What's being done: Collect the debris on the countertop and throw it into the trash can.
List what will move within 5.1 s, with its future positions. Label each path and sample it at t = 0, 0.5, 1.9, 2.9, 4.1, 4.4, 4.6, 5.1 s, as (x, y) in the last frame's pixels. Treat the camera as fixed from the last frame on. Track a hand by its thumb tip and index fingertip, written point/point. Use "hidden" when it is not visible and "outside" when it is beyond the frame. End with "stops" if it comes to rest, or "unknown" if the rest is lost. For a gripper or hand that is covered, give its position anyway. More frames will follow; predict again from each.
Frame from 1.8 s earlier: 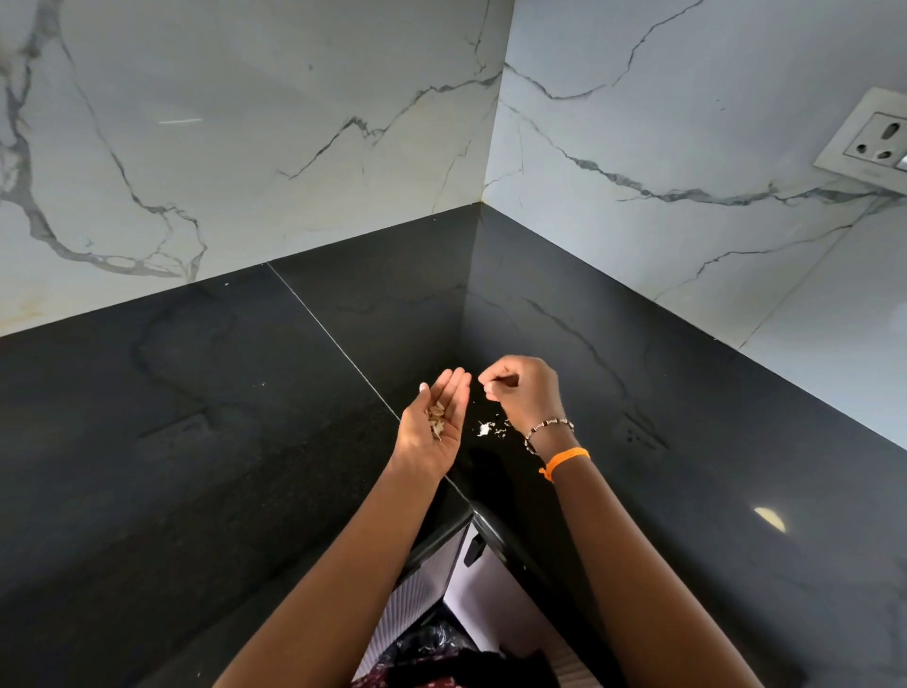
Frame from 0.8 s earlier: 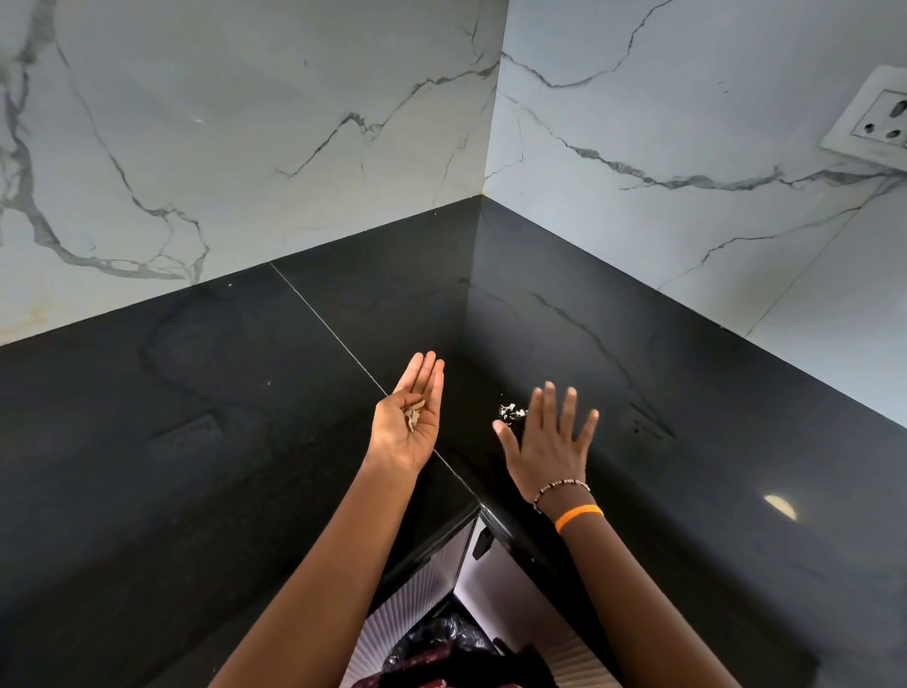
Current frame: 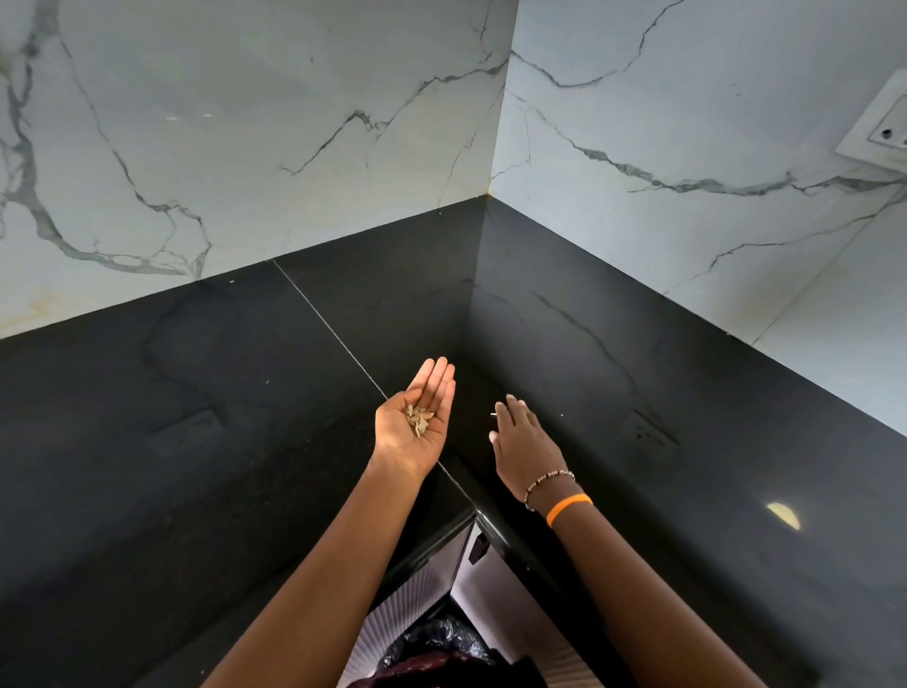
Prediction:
bunch of beige debris scraps: (418, 418) (456, 404) (433, 417) (456, 417) (451, 431) (457, 428) (458, 426) (440, 424)
left hand: (424, 395)/(440, 364) (465, 383)/(484, 352) (423, 383)/(458, 363) (445, 383)/(481, 365) (436, 399)/(473, 377) (439, 396)/(476, 374) (442, 392)/(478, 371) (428, 390)/(463, 368)
right hand: (493, 431)/(498, 396) (489, 434)/(490, 417) (537, 409)/(547, 387) (475, 429)/(514, 391) (453, 403)/(453, 408) (460, 404)/(468, 403) (499, 389)/(485, 386) (481, 438)/(494, 402)

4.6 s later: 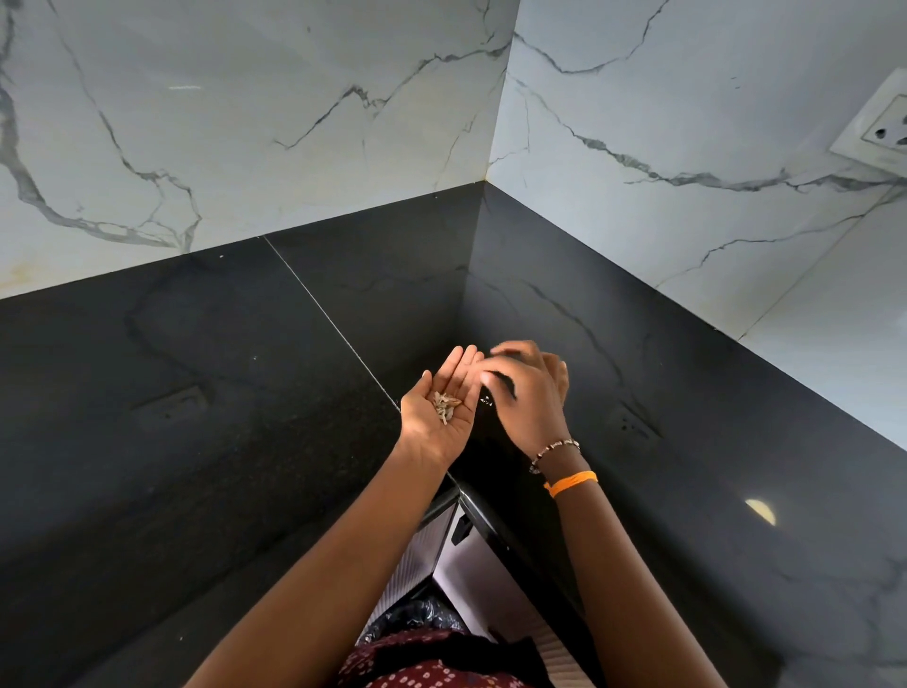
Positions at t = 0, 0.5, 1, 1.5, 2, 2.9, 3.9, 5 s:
bunch of beige debris scraps: (445, 407) (427, 405) (420, 411) (414, 407) (422, 404) (418, 403) (424, 410) (413, 406)
left hand: (431, 374)/(468, 353) (417, 371)/(452, 350) (409, 376)/(445, 356) (404, 373)/(438, 352) (408, 373)/(441, 351) (407, 370)/(441, 349) (410, 377)/(444, 356) (400, 372)/(434, 351)
right hand: (487, 371)/(473, 368) (468, 421)/(483, 386) (476, 398)/(473, 392) (463, 358)/(460, 360) (460, 354)/(450, 354) (469, 401)/(475, 390) (425, 389)/(434, 387) (502, 392)/(493, 381)

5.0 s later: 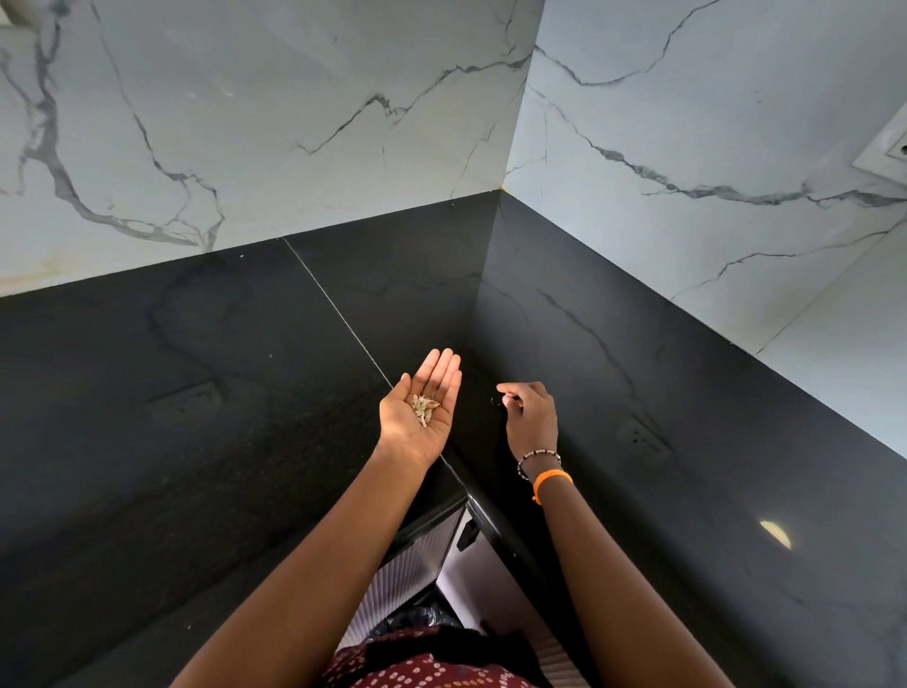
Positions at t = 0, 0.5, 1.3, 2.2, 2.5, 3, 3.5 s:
bunch of beige debris scraps: (424, 409) (423, 414) (424, 409) (434, 406) (435, 411) (414, 423) (407, 444)
left hand: (412, 374)/(446, 354) (413, 381)/(447, 361) (414, 377)/(447, 356) (425, 373)/(459, 353) (427, 376)/(463, 358) (408, 389)/(440, 368) (400, 409)/(433, 388)
right hand: (512, 398)/(503, 387) (499, 390)/(498, 388) (512, 379)/(510, 357) (487, 429)/(493, 397) (510, 407)/(502, 391) (492, 399)/(490, 401) (454, 402)/(454, 404)

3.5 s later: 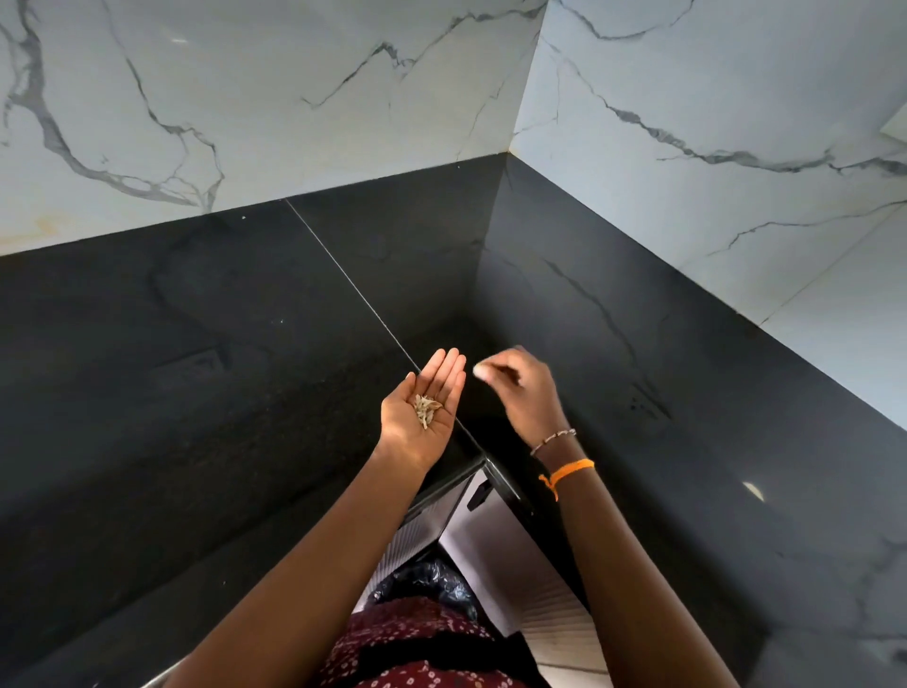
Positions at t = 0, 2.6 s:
bunch of beige debris scraps: (425, 410) (433, 667)
left hand: (419, 376)/(452, 355) (395, 685)/(415, 684)
right hand: (475, 369)/(474, 371) outside

